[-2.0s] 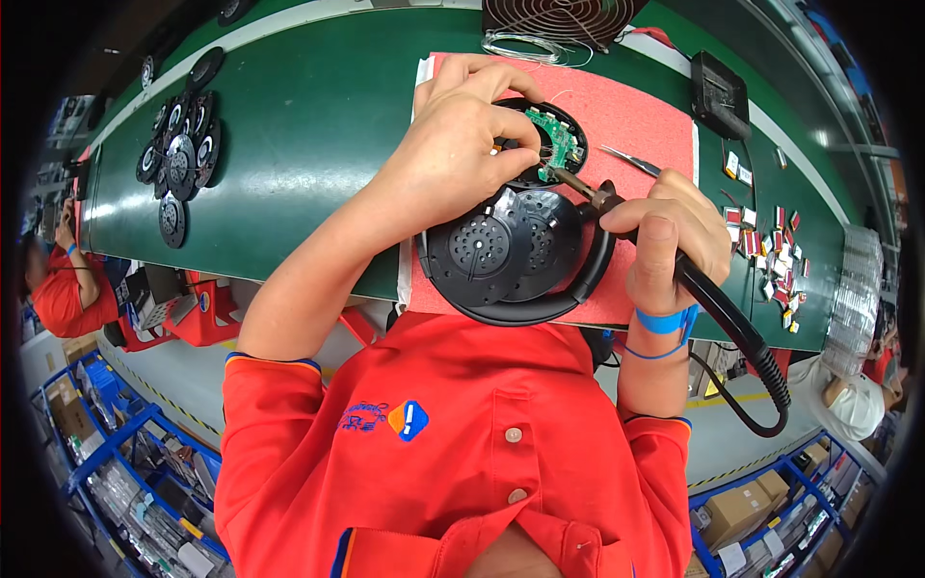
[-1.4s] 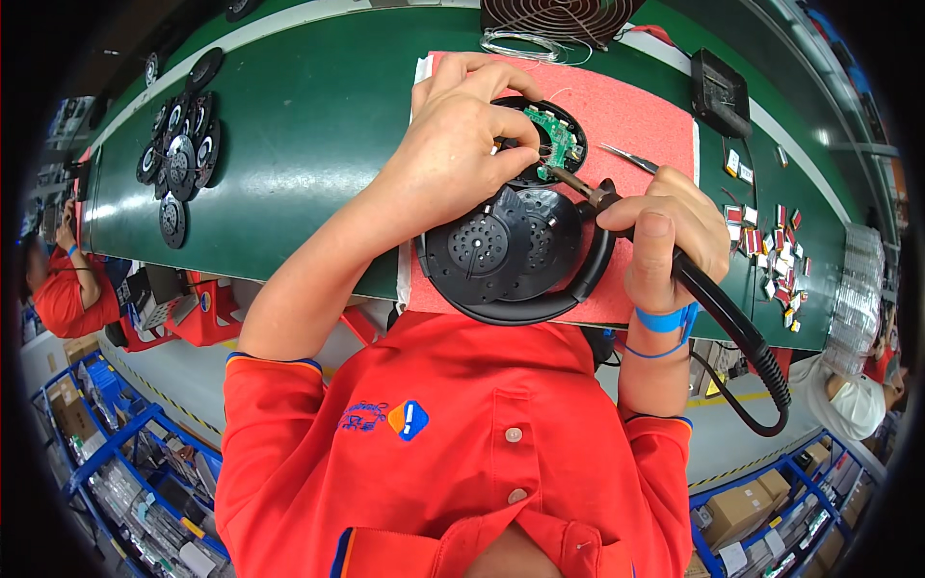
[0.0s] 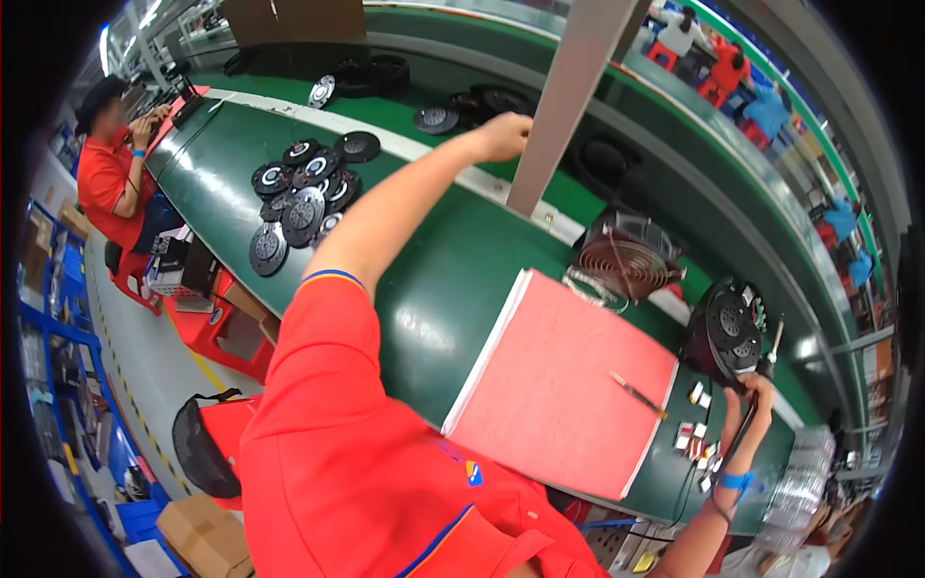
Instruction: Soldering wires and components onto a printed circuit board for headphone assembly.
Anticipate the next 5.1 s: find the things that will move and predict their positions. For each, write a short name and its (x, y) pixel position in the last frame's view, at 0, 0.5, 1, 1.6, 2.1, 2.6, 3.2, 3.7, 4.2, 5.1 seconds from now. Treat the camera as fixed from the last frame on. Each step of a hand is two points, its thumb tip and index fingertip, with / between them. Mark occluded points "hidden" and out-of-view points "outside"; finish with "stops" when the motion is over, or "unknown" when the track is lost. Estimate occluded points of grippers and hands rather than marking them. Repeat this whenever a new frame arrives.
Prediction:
black-handled soldering iron: (756, 394) (755, 349) (652, 424) (675, 431) (632, 409) (622, 393) (614, 393) (643, 398) (634, 397) (654, 400)
black headphones with exposed circuit board: (727, 332) (736, 280) (743, 318) stops
black headphones with exposed circuit board: (607, 162) (622, 169) (368, 167) (573, 401) (557, 413) (556, 404) (552, 398) (565, 405) (571, 407) (572, 411)
round black speaker plate: (302, 215) (302, 215) (302, 215) (302, 215) (302, 215) (312, 205) (418, 250) (554, 311) (547, 345) (535, 404)
left hand: (542, 146)/(544, 142) (587, 172)/(592, 157) (297, 136)/(313, 154) (540, 334)/(544, 309) (563, 359)/(571, 343) (325, 225)/(326, 220) (524, 369)/(529, 372) (585, 378)/(613, 347) (567, 367)/(595, 354) (601, 388)/(596, 383)
right hand: (731, 392)/(747, 385) (738, 337)/(749, 324) (643, 420)/(651, 412) (659, 415)/(668, 412) (608, 404)/(616, 396) (599, 394)/(606, 386) (586, 390)/(597, 378) (601, 389)/(625, 377) (604, 376)/(621, 372) (619, 384)/(643, 374)

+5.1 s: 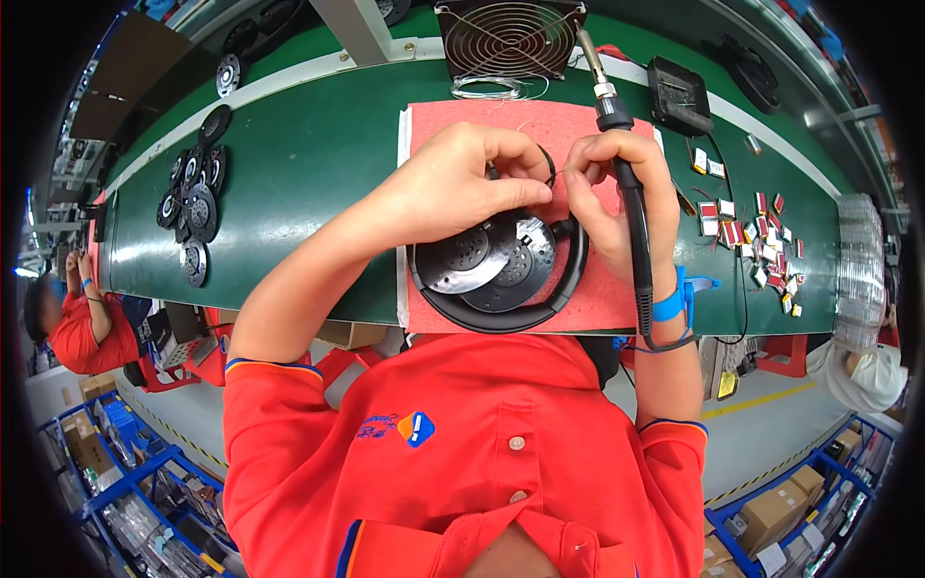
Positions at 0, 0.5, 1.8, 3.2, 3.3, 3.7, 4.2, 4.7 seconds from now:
black-handled soldering iron: (629, 181) (612, 182) (612, 175) (571, 177) (567, 169) (566, 163) (571, 169) (613, 184)
black headphones with exposed circuit board: (503, 238) (499, 238) (499, 237) (480, 239) (479, 236) (477, 236) (479, 239) (489, 243)
round black speaker plate: (462, 251) (463, 255) (455, 254) (433, 252) stops
left hand: (546, 194)/(542, 190) (536, 167)/(539, 163) (536, 171)/(536, 165) (489, 164)/(491, 159) (492, 166)/(494, 161) (501, 159)/(500, 154) (494, 154)/(496, 154) (485, 167)/(487, 167)
right hand: (572, 179)/(590, 151) (554, 178)/(571, 149) (552, 173)/(572, 144) (527, 180)/(531, 154) (518, 173)/(523, 148) (514, 167)/(525, 141) (522, 165)/(530, 143) (596, 175)/(586, 148)

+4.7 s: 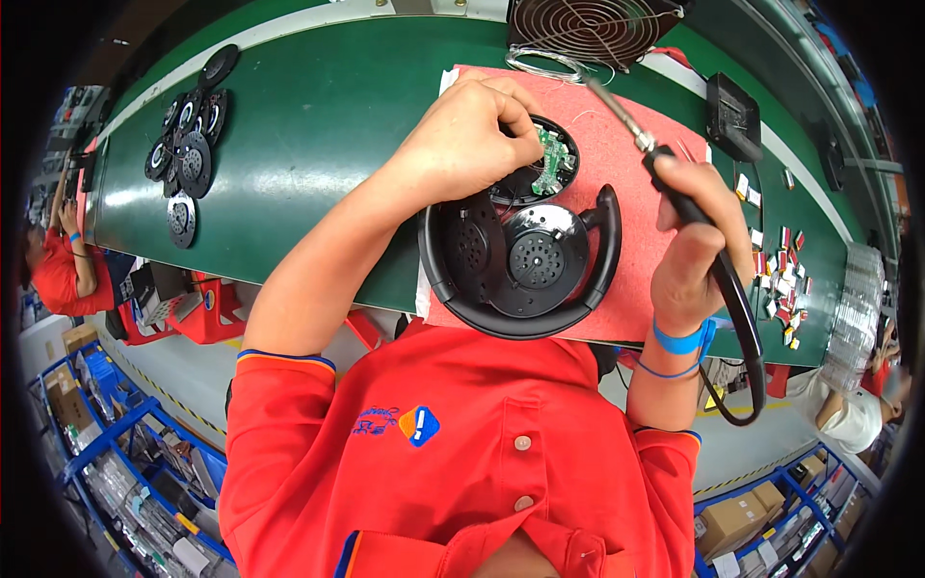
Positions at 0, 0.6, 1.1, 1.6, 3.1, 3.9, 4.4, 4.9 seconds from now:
black-handled soldering iron: (689, 214) (667, 255) (668, 252) (673, 252) (675, 253) (674, 252) stops
right hand: (679, 202)/(665, 164) (647, 211)/(618, 207) (644, 207)/(618, 208) (654, 207)/(631, 208) (653, 209)/(631, 213) (665, 210)/(633, 213) (663, 209)/(636, 210) unknown

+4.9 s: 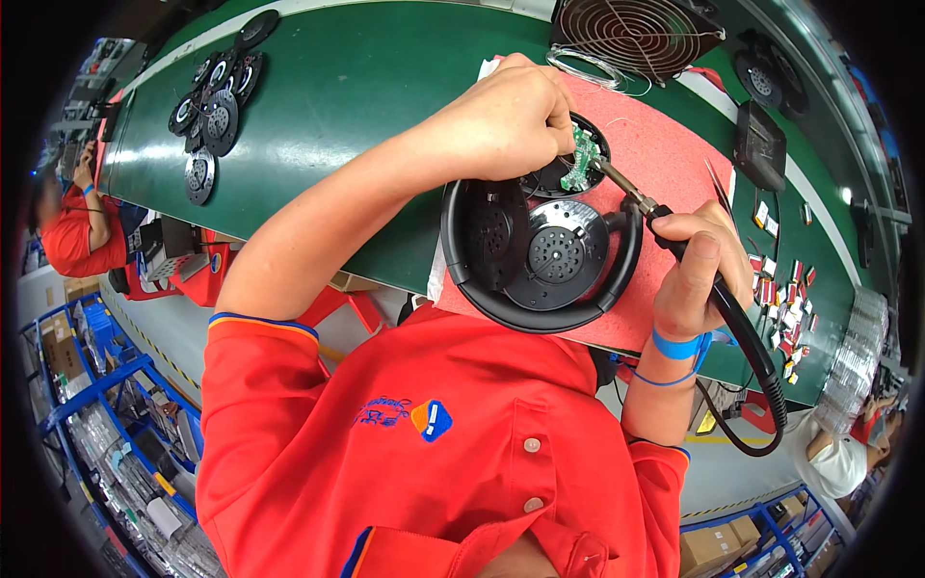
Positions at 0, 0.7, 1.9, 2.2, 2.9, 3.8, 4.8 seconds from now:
black-handled soldering iron: (689, 260) (686, 260) (682, 264) (687, 265) (695, 269) (682, 268) (764, 297)

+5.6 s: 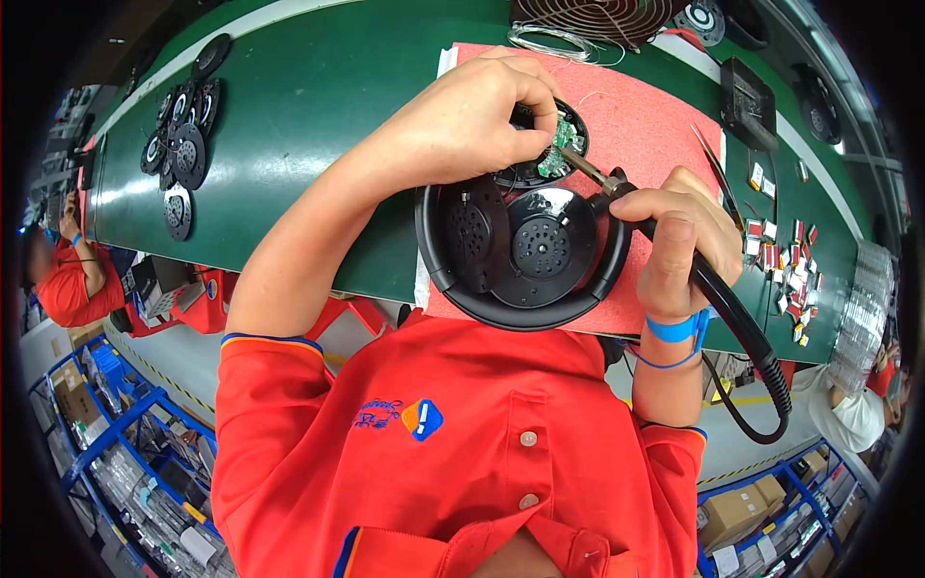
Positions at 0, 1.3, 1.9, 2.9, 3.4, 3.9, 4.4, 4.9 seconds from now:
black-handled soldering iron: hidden (791, 230) (687, 162) (746, 178) (698, 274) (679, 254) (678, 254) (699, 262)
left hand: (539, 135)/(533, 128) (535, 139)/(531, 130) (581, 144)/(594, 118) (535, 134)/(527, 134) (523, 139)/(523, 131) stops

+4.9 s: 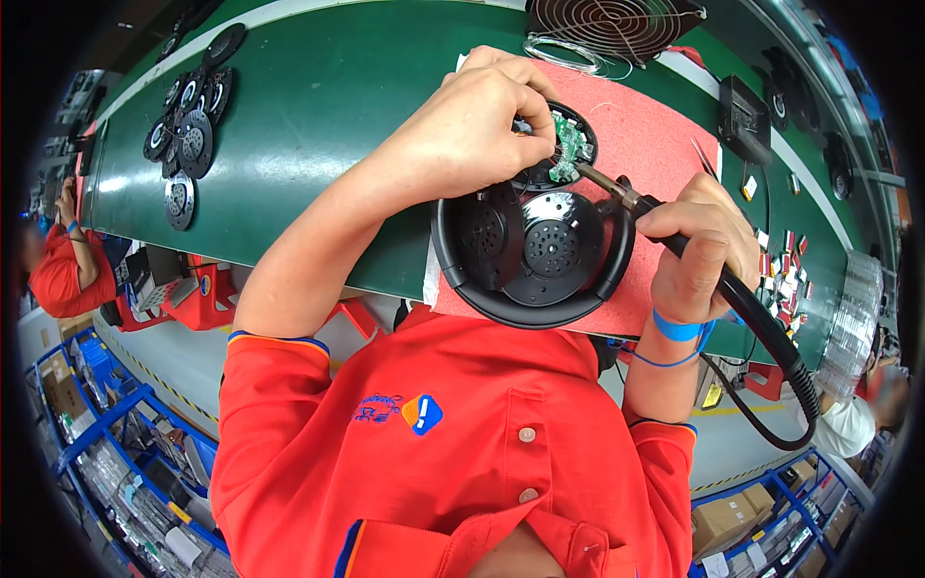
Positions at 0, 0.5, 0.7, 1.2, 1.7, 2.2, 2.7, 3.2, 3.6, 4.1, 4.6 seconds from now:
black-handled soldering iron: (699, 260) (692, 257) (687, 255) (680, 250) (684, 255) (635, 323) (800, 337) (756, 73) (778, 211) (714, 265) (694, 229)
black headphones with exposed circuit board: (536, 221) (536, 221) (537, 222) (536, 222) (537, 220) (529, 230) (784, 183) (736, 12) (736, 28) stops
black headphones with exposed circuit board: hidden hidden hidden hidden hidden hidden outside outside (389, 148) (563, 212) (582, 222)
round black speaker plate: (488, 236) (488, 236) (488, 236) (488, 236) (488, 236) (498, 235) (752, 154) hidden hidden hidden hidden
left hand: (534, 145)/(537, 137) (534, 152)/(532, 147) (533, 152)/(531, 146) (535, 150)/(532, 145) (536, 150)/(530, 148) (539, 152)/(533, 147) outside outside (317, 109)/(333, 108) (562, 105)/(553, 71) (508, 116)/(509, 85)
right hand: (694, 226)/(653, 220) (679, 218)/(644, 222) (662, 217)/(638, 219) (671, 220)/(630, 214) (666, 219)/(636, 220) (579, 323)/(608, 322) (755, 304)/(776, 317) (737, 61)/(748, 43) (751, 193)/(769, 185) (685, 245)/(698, 238) (663, 212)/(665, 205)

